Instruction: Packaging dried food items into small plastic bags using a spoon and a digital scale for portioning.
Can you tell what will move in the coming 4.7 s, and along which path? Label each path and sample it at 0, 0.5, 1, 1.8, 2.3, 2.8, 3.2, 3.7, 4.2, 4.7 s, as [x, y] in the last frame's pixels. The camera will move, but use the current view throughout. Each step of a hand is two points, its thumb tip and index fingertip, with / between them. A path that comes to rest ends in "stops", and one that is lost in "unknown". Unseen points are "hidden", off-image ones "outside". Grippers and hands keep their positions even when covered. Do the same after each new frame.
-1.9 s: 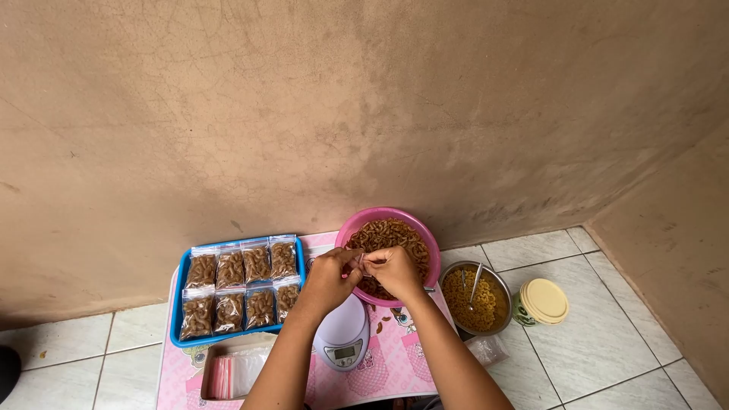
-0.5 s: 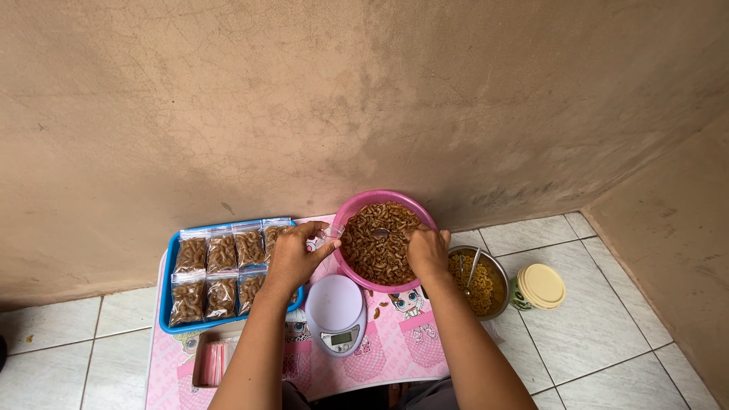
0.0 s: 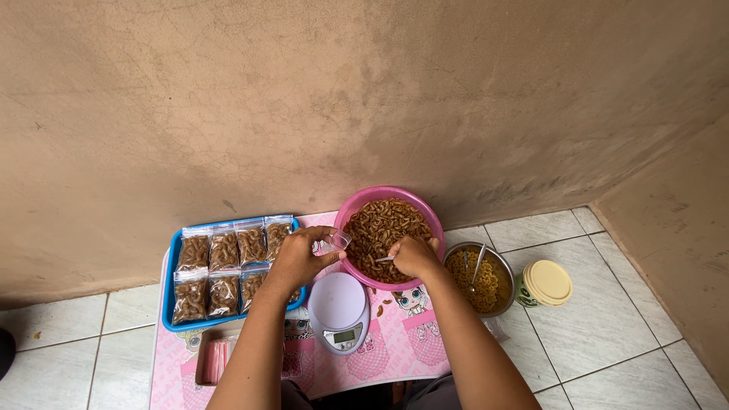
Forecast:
small clear zip bag: [333, 243] [341, 252] [345, 254] [344, 254] [342, 250] [342, 257] stops
metal spoon: [387, 259] [396, 248] [385, 243] [384, 241] [394, 251] [396, 252] [388, 246] [384, 244] [390, 234] [387, 254]
left hand: [338, 258]/[331, 237] [345, 267]/[342, 245] [351, 268]/[346, 246] [353, 267]/[347, 244] [349, 264]/[342, 244] [348, 269]/[345, 248] stops
right hand: [403, 256]/[388, 262] [414, 251]/[405, 252] [405, 241]/[399, 245] [402, 239]/[400, 243] [406, 251]/[400, 250] [410, 248]/[402, 253] [404, 245]/[399, 250] [400, 243]/[392, 245] [411, 235]/[400, 234] [400, 252]/[391, 256]

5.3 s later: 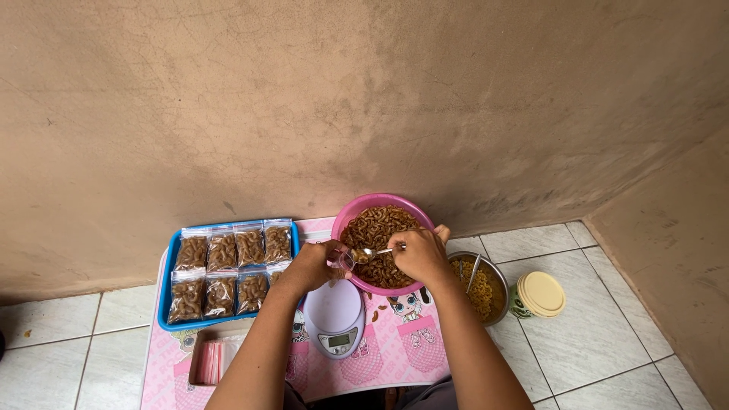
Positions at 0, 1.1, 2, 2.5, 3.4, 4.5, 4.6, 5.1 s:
metal spoon: [385, 251] [400, 249] [393, 249] [382, 251] [382, 267] [381, 251] stops
right hand: [398, 249]/[394, 255] [418, 250]/[407, 250] [410, 251]/[402, 253] [398, 251]/[394, 255] [397, 261]/[386, 270] [400, 251]/[393, 255] stops

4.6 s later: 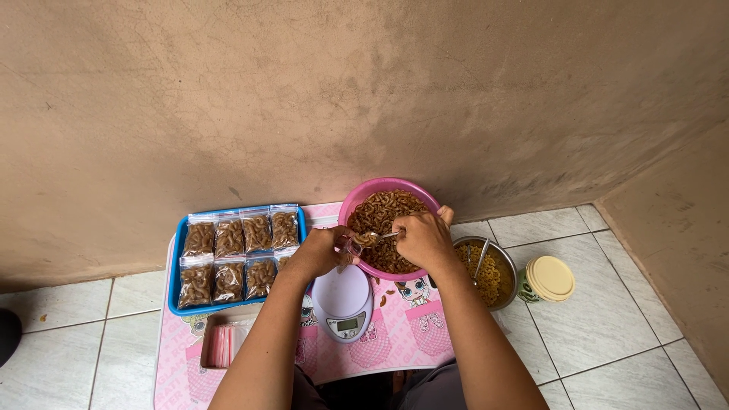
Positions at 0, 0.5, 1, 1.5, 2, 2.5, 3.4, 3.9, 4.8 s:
small clear zip bag: [347, 252] [348, 253] [348, 249] [341, 235] [352, 248] stops
metal spoon: [387, 236] [388, 235] [393, 224] [389, 248] [403, 236] [394, 235] [403, 227] [391, 251] [392, 236]
left hand: [352, 262]/[350, 238] [353, 262]/[350, 238] [353, 261]/[349, 238] [347, 240]/[342, 221] [357, 261]/[354, 242] stops
right hand: [406, 236]/[399, 239] [405, 234]/[397, 236] [412, 226]/[402, 225] [405, 245]/[392, 251] [421, 236]/[411, 239] [410, 237]/[403, 241] [422, 228]/[411, 227] [408, 247]/[396, 253] [410, 237]/[401, 239]

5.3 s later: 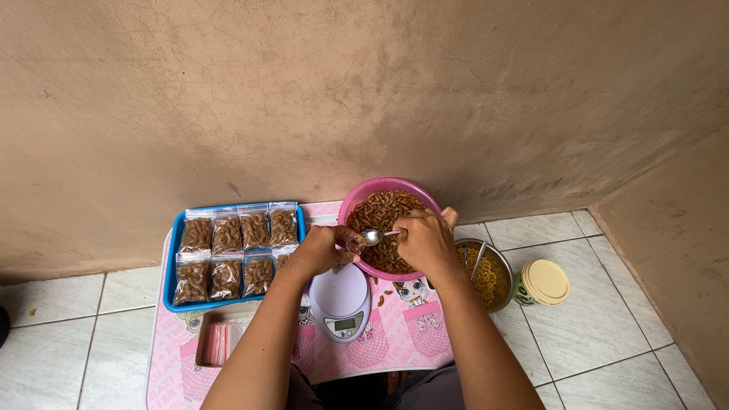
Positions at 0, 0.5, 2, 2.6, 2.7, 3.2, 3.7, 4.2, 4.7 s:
small clear zip bag: [350, 248] [346, 250] [344, 247] [340, 272] [341, 275] [352, 280] [340, 287] stops
metal spoon: [388, 233] [366, 242] [374, 229] [404, 250] [408, 253] [411, 252] [415, 251] [418, 251] [416, 275]
left hand: [354, 260]/[352, 240] [351, 262]/[351, 241] [349, 252]/[344, 225] [343, 282]/[348, 263] [344, 283]/[349, 264] [353, 289]/[353, 266] [339, 283]/[334, 259] [299, 256]/[290, 240] [332, 284]/[326, 257]
right hand: [407, 234]/[399, 236] [385, 242]/[377, 240] [405, 235]/[388, 229] [424, 252]/[413, 251] [428, 254]/[418, 254] [430, 256]/[419, 255] [434, 255]/[423, 252] [437, 255]/[426, 250] [436, 274]/[426, 274]

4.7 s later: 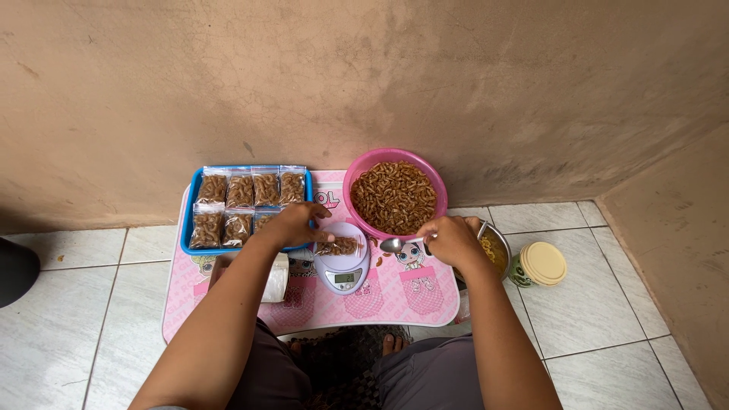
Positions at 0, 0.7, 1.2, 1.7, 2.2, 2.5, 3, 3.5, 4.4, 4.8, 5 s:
small clear zip bag: [338, 245] [345, 248] [348, 217] [366, 204] [361, 203] [358, 202] [340, 235] [340, 243] [336, 244] [347, 245] [347, 242]
metal spoon: [410, 240] [370, 246] [377, 205] [391, 202] [405, 201] [409, 188] [412, 196] [411, 211] [385, 249] [375, 245] [370, 240]
left hand: [330, 242]/[326, 219] [347, 262]/[345, 242] [359, 228]/[355, 218] [374, 219]/[373, 200] [368, 217]/[365, 202] [363, 218]/[358, 202] [343, 252]/[338, 234] [348, 255]/[343, 226] [333, 246]/[325, 224] [350, 264]/[346, 231] [351, 254]/[344, 232]
right hand: [429, 240]/[420, 240] [392, 253]/[384, 253] [410, 212]/[389, 207] [409, 205]/[399, 204] [422, 205]/[413, 205] [430, 197]/[420, 192] [432, 204]/[423, 198] [429, 217]/[420, 212] [406, 260]/[393, 258] [399, 255]/[389, 256] [395, 249]/[380, 249]

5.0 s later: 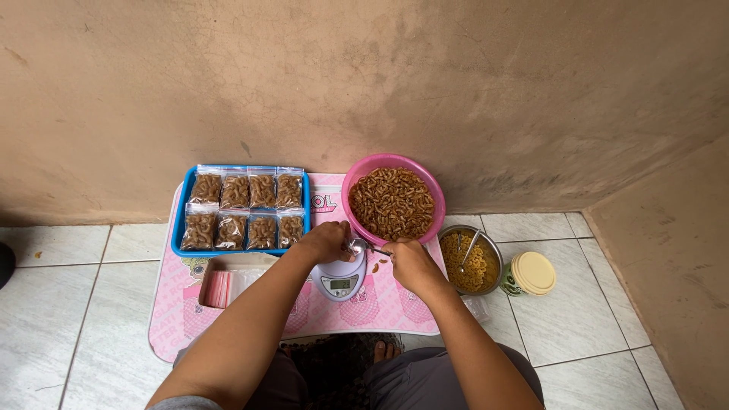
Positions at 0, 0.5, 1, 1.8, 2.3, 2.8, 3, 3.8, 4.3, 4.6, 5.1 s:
small clear zip bag: [350, 248] [340, 227] [348, 219] [341, 216] [348, 221] [354, 221] [353, 221] [337, 254] stops
metal spoon: [374, 248] [363, 221] [372, 220] [406, 202] [389, 210] [406, 210] [402, 212] [403, 217] [411, 218] [411, 221] [402, 225]
left hand: [353, 261]/[346, 238] [353, 237]/[347, 220] [355, 233]/[353, 207] [346, 231]/[344, 204] [353, 236]/[351, 211] [360, 235]/[358, 209] [359, 235]/[356, 208] [347, 264]/[349, 237] [314, 234]/[314, 219] [305, 230]/[302, 215] [324, 246]/[324, 234]
right hand: [399, 258]/[384, 257] [393, 236]/[376, 229] [396, 225]/[382, 224] [431, 211]/[416, 206] [414, 219]/[399, 212] [430, 216]/[414, 210] [428, 219]/[412, 212] [427, 223]/[413, 216] [435, 225]/[420, 218] [436, 229]/[422, 221] [423, 232]/[409, 230]

